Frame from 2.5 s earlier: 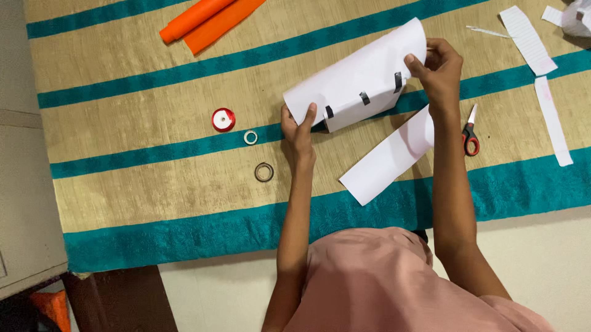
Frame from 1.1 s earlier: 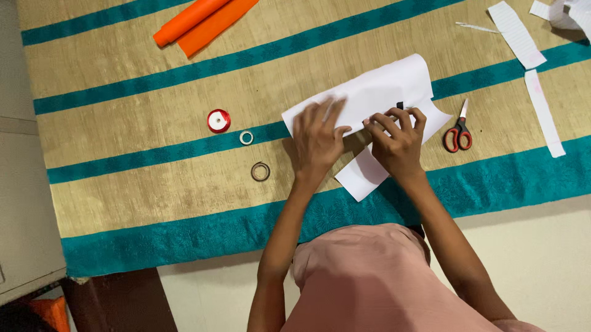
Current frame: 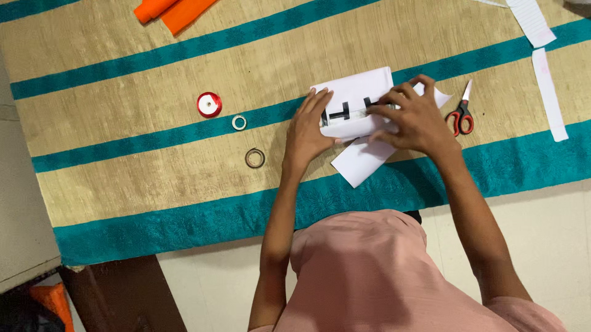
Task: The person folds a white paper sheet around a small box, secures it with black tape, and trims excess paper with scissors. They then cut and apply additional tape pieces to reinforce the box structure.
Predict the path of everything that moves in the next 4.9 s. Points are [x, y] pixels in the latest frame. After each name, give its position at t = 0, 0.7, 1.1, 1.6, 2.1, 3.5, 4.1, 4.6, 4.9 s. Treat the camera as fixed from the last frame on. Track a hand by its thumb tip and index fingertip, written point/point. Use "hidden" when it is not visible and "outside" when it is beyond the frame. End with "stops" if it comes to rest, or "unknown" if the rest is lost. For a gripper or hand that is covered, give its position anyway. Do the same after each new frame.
narrow white paper strip: [549, 95] [549, 95] [549, 95] [549, 95] [549, 95] [535, 62] [409, 54] [352, 113] [352, 115]
left hand: [341, 143]/[331, 92] [331, 128]/[326, 125] [334, 128]/[326, 125] [333, 125]/[319, 77] [329, 123]/[318, 78] [335, 147]/[336, 143] [322, 134]/[330, 123] [323, 130]/[329, 127] [325, 123]/[326, 124]
right hand: [379, 133]/[372, 109] [378, 115]/[385, 110] [380, 108]/[388, 102] [380, 101]/[406, 76] [390, 128]/[395, 107] [534, 99]/[564, 83] [445, 95]/[432, 76] [379, 107]/[376, 98] [377, 113]/[383, 103]

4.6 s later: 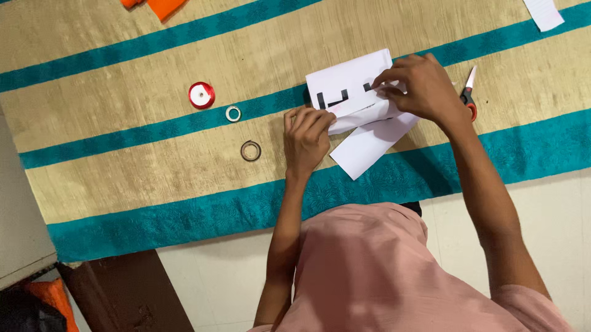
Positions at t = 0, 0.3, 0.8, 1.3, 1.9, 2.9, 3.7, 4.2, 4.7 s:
narrow white paper strip: [356, 104] [356, 106] [357, 110] [353, 103] [355, 103] [353, 102] [495, 45] [513, 29] [533, 11]
left hand: [325, 122]/[332, 118] [327, 115]/[328, 115] [325, 114]/[312, 108] [319, 111]/[312, 106] [323, 110]/[314, 105] [311, 113]/[314, 106] [326, 106]/[323, 96] [335, 101]/[336, 94] [340, 101]/[343, 91]
right hand: [384, 95]/[380, 86] [382, 102]/[388, 91] [387, 95]/[399, 88] [384, 92]/[389, 88] [389, 92]/[390, 90] [395, 99]/[394, 91] [511, 67]/[529, 53] unknown

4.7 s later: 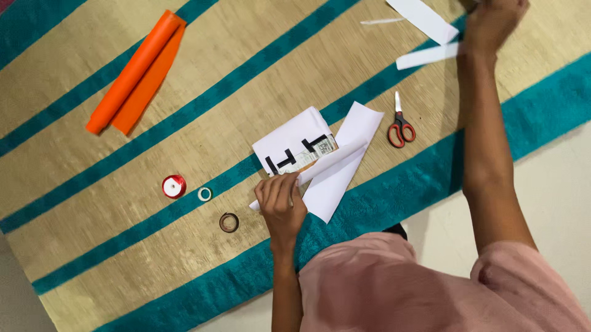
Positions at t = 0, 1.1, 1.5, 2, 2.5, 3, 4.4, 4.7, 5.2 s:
narrow white paper strip: [432, 55] [432, 55] [432, 55] [432, 55] [439, 56] [445, 78] [307, 212] [313, 208] [320, 214]
red and black scissors: [399, 122] [399, 122] [399, 122] [399, 122] [399, 122] [399, 122] [419, 158] [382, 211] [344, 217]
square lined paper piece: hidden [320, 181] [343, 160] [432, 122] stops
curled lined paper scrap: hidden [409, 75] [409, 75] [413, 23] [414, 99] stops
left hand: [295, 183]/[295, 174] [303, 173]/[303, 168] [312, 181]/[305, 170] [285, 183]/[285, 174] [286, 183]/[287, 175] [292, 191]/[293, 182] [296, 207]/[300, 200] [304, 205]/[309, 197] [313, 210]/[316, 203]
right hand: [492, 0]/outside [360, 153]/[361, 147] [367, 148]/[368, 143] [433, 15]/outside [448, 53]/[473, 12] [467, 79]/[476, 73] [415, 172]/[427, 172] [388, 236]/[381, 224] [352, 243]/[348, 222]

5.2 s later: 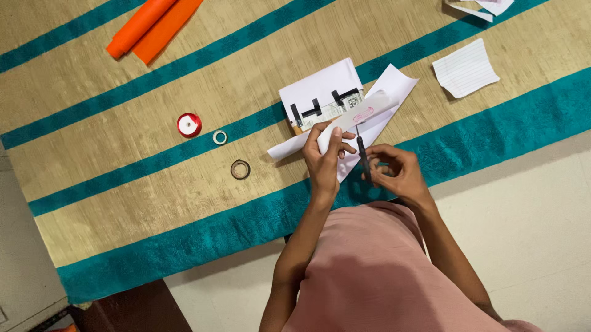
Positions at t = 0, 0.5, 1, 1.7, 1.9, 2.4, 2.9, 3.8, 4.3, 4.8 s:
narrow white paper strip: [354, 116] [345, 117] [337, 115] [330, 117] [337, 121] [342, 123] [343, 120] [345, 128] [344, 139] [346, 131]
left hand: [338, 128]/[340, 126] [333, 130]/[337, 128] [328, 128]/[334, 125] [319, 130]/[322, 126] [326, 132]/[329, 131] [331, 135]/[334, 136] [336, 131]/[333, 125] [345, 131]/[341, 127] [344, 131]/[341, 129] [346, 128]/[344, 125]

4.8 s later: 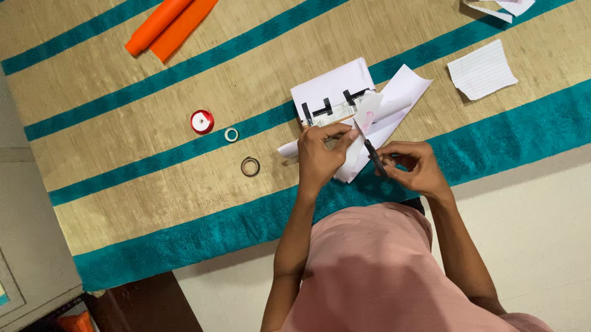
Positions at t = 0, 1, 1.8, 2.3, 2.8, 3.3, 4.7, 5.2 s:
narrow white paper strip: [356, 135] [361, 137] [367, 145] [369, 144] [373, 148] [383, 148] [359, 109] [352, 108]
red and black scissors: [371, 149] [380, 151] [384, 157] [390, 161] [398, 159] [409, 155] [460, 110] [453, 112]
left hand: [356, 132]/[354, 129] [358, 120]/[358, 120] [357, 121]/[358, 122] [354, 122]/[354, 121] [343, 98]/[340, 98] [345, 111]/[342, 110] [316, 124]/[314, 120] [301, 121]/[296, 117]
right hand: [381, 168]/[375, 156] [377, 159]/[372, 148] [371, 154]/[370, 143] [376, 154]/[373, 142] [379, 154]/[376, 144] [379, 150]/[377, 139] [449, 120]/[453, 116] [445, 104]/[444, 96]

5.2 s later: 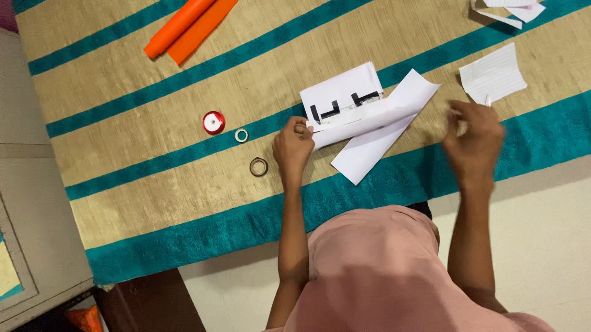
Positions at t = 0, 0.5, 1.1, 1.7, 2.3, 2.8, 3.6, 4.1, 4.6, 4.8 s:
narrow white paper strip: [360, 118] [342, 127] [342, 127] [347, 93] [357, 120] [352, 124] [340, 130] [342, 127] [341, 121] [340, 120]
left hand: [309, 129]/[305, 125] [315, 133]/[307, 140] [314, 133]/[310, 130] [315, 115]/[308, 105] [344, 122]/[340, 122] [318, 134]/[314, 122] [298, 136]/[296, 139] [296, 130]/[294, 134] [309, 133]/[305, 133] [307, 131]/[304, 133]
right hand: [452, 116]/[451, 109] [354, 142]/[349, 124] [361, 129]/[354, 110] [349, 92]/[356, 96] [377, 113]/[376, 102] [377, 113]/[377, 108] [382, 112]/[381, 105] [381, 101]/[387, 91] [385, 106]/[388, 102] [385, 105]/[390, 100]

